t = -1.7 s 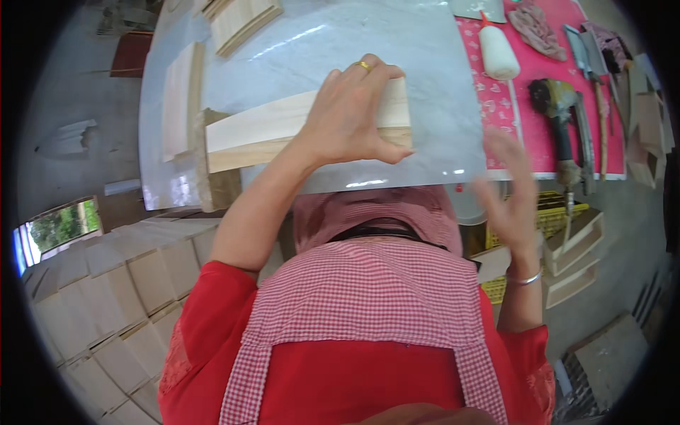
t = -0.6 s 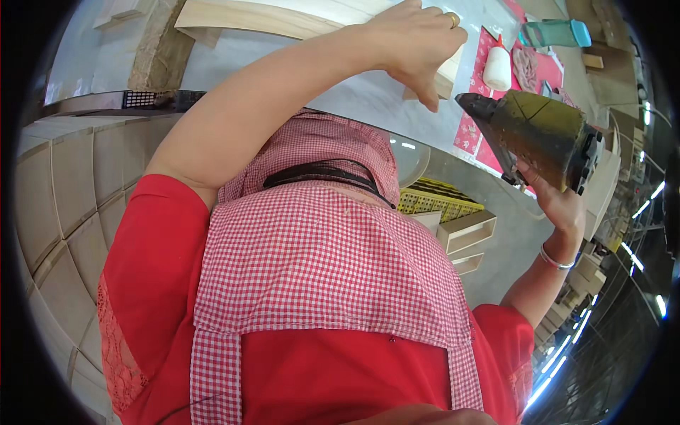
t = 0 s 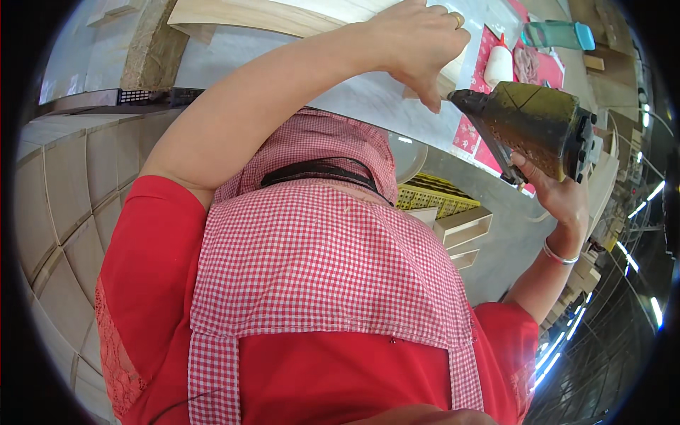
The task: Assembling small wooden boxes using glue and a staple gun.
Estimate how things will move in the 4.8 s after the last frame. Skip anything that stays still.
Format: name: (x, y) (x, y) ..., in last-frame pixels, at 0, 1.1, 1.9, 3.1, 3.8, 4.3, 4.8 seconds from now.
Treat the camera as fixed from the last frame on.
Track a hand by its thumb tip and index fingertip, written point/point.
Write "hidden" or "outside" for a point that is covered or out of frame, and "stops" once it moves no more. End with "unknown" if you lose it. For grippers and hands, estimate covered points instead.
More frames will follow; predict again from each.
wooden box frame: (313, 17) (313, 21) (358, 47) (359, 46) (363, 50) (372, 49) (336, 33)
pneumatic staple gun: (531, 133) (538, 78) (516, 127) (522, 143) stops
white glue bottle with red nozzle: (498, 65) (498, 65) (498, 65) (400, 33) (366, 12) outside (540, 138)
left hand: (427, 91)/(440, 38) (427, 97)/(441, 40) (373, 90)/(381, 76) (387, 74)/(390, 27) (391, 75)/(393, 34) (388, 81)/(388, 31) (339, 60)/(347, 12)
right hand: (513, 162)/(531, 129) (527, 104)/(536, 81) (510, 140)/(529, 131) (401, 47)/(447, 11) (354, 36)/outside outside (562, 165)/(566, 143)

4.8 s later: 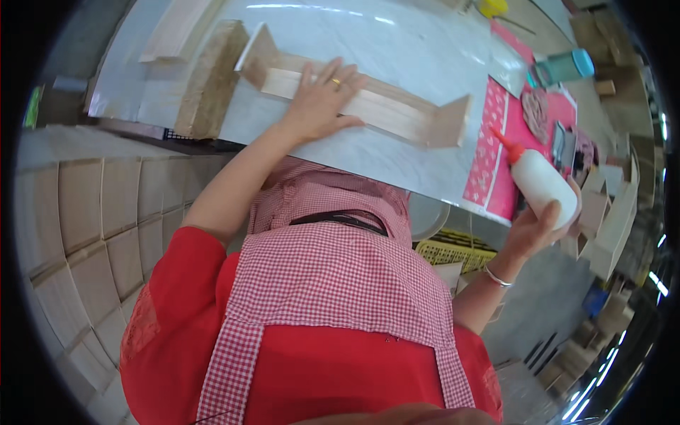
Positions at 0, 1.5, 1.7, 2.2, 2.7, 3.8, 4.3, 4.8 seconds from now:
wooden box frame: (356, 101) (346, 103) (365, 104) (365, 104) (365, 104) (365, 104) (365, 104) (411, 130)
white glue bottle with red nozzle: (541, 184) (518, 141) (520, 116) (508, 110) stops
long pale wooden plank: (178, 28) (178, 28) (178, 28) outside outside (333, 62) (343, 86) (356, 98)
left hand: (360, 126)/(364, 81) (354, 127)/(356, 81) (369, 114)/(369, 71) (213, 25)/(182, 23) outside (441, 160)/(493, 96) (412, 145)/(445, 82) (407, 149)/(439, 89)
right hand: (562, 207)/(571, 184) (517, 155)/(532, 158) (511, 121)/(526, 131) (517, 123)/(536, 127) (515, 80)/(527, 67) (494, 111)/(515, 89) (454, 156)/(486, 115) (408, 158)/(437, 102)

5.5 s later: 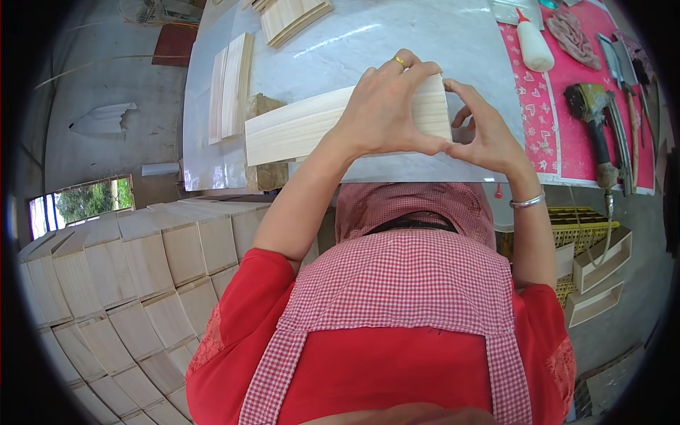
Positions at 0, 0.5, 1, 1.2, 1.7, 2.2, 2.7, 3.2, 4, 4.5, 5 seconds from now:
wooden box frame: (448, 125) (446, 121) (387, 151) (388, 149) (446, 121) (446, 122) (391, 151) (372, 151) (348, 141) (342, 141) (336, 147)
pneumatic staple gun: (595, 122) (595, 122) (595, 122) (595, 122) (595, 122) (595, 122) (595, 122) (592, 115) (608, 103) (550, 119) (540, 112)
right hand: (447, 148)/(445, 82) (435, 156)/(443, 74) (432, 202)/(449, 118) (437, 206)/(452, 128) (424, 160)/(449, 83) (426, 162)/(451, 82) (442, 213)/(463, 139) (600, 136)/(612, 137) (603, 123)/(613, 123) (556, 164)/(560, 111) (544, 156)/(548, 111)

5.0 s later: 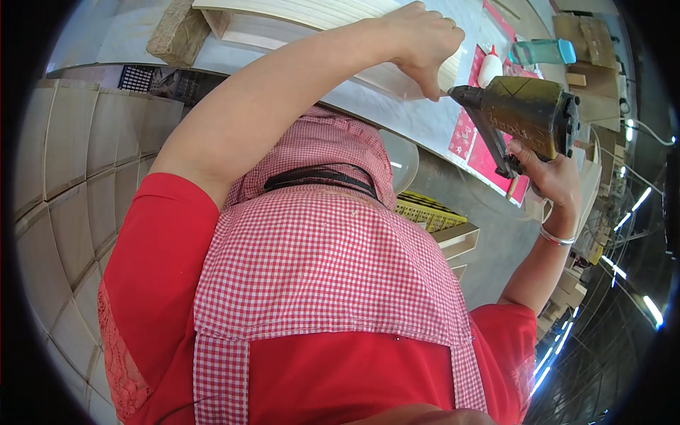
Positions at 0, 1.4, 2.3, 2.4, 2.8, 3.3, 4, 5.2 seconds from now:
wooden box frame: (303, 40) (314, 40) (415, 88) (415, 88) (411, 91) (408, 93) (406, 83) (408, 91)
pneumatic staple gun: (521, 119) (533, 76) (552, 130) (556, 131) (532, 80) (512, 53) (507, 43) (500, 15)
long pale wooden plank: (327, 13) (328, 16) (439, 70) (439, 70) (444, 80) (446, 84) (442, 80) (440, 78)
left hand: (426, 84)/(436, 35) (433, 92)/(439, 47) (413, 155)/(415, 140) (389, 113)/(402, 114) (387, 22)/(389, 35) (398, 31)/(386, 38) (383, 90)/(393, 22) (377, 89)/(394, 21)
right hand: (510, 145)/(518, 121) (521, 103)/(527, 92) (548, 157)/(550, 156) (549, 154)/(553, 153) (528, 122)/(547, 88) (521, 99)/(527, 66) (512, 88)/(512, 56) (500, 54)/(506, 29)

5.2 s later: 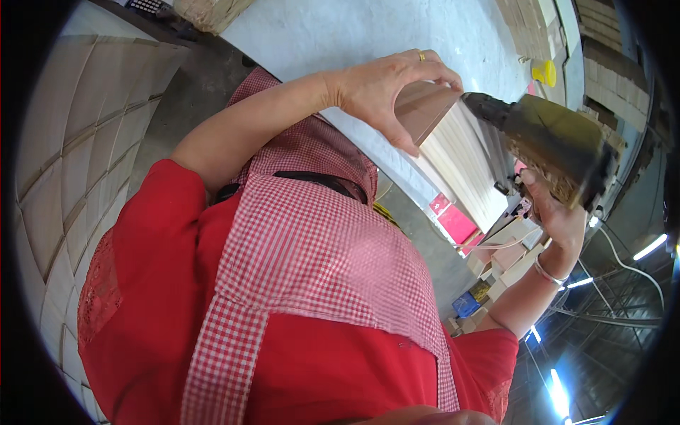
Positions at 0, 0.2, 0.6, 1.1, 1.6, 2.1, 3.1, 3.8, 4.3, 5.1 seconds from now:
wooden box frame: (433, 175) (435, 172) (437, 180) (436, 181) (435, 145) (414, 100) (433, 108) (438, 94) stops
pneumatic staple gun: (547, 147) (541, 174) (520, 189) (521, 186) (555, 215) (483, 197) (491, 216) stops
white glue bottle with red nozzle: (501, 150) (501, 150) (501, 150) (501, 150) (501, 150) (501, 150) (501, 150) (508, 159) (474, 135) (457, 94)
long pale wooden plank: (463, 168) (463, 165) (466, 173) (464, 174) (477, 129) (448, 84) (467, 87) (464, 75) stops
left hand: (404, 145)/(457, 91) (406, 145)/(460, 88) (417, 114)/(450, 76) (417, 113)/(448, 79) (407, 73)/(410, 43) (398, 22)/(361, 7) outside (411, 117)/(419, 108) (396, 138)/(417, 130) (388, 136)/(403, 128)
right hand: (523, 177)/(542, 155) (514, 208)/(530, 186) (499, 228)/(517, 198) (500, 220)/(516, 193) (530, 229)/(541, 225) (471, 205)/(490, 206) (500, 182)/(475, 157) (507, 160)/(511, 166) (487, 151)/(498, 136) (448, 99)/(490, 89)

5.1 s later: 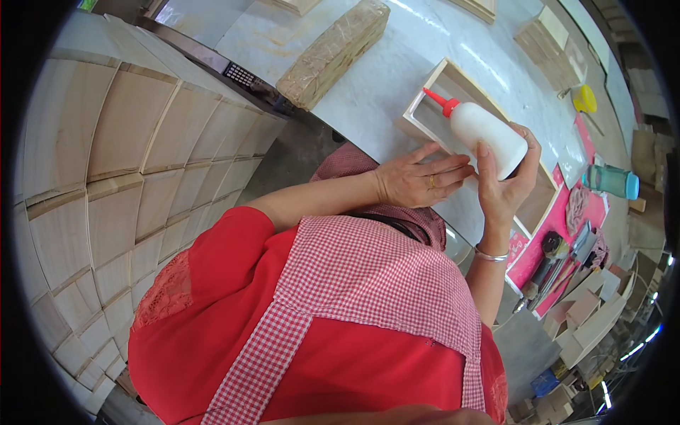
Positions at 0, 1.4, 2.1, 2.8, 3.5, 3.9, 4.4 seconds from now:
white glue bottle with red nozzle: (486, 137) (551, 188) (566, 235) (549, 272) (478, 173) (484, 175) (523, 234)
left hand: (445, 192)/(456, 183) (437, 194)/(452, 178) (432, 189)/(446, 172) (434, 188)/(446, 170) (437, 199)/(445, 184) (436, 200)/(445, 187) (432, 200)/(441, 189)
right hand: (479, 144)/(514, 125) (550, 189)/(573, 188) (568, 236)/(581, 239) (552, 272)/(567, 274) (477, 178)/(511, 166) (481, 176)/(513, 163) (525, 236)/(546, 228)

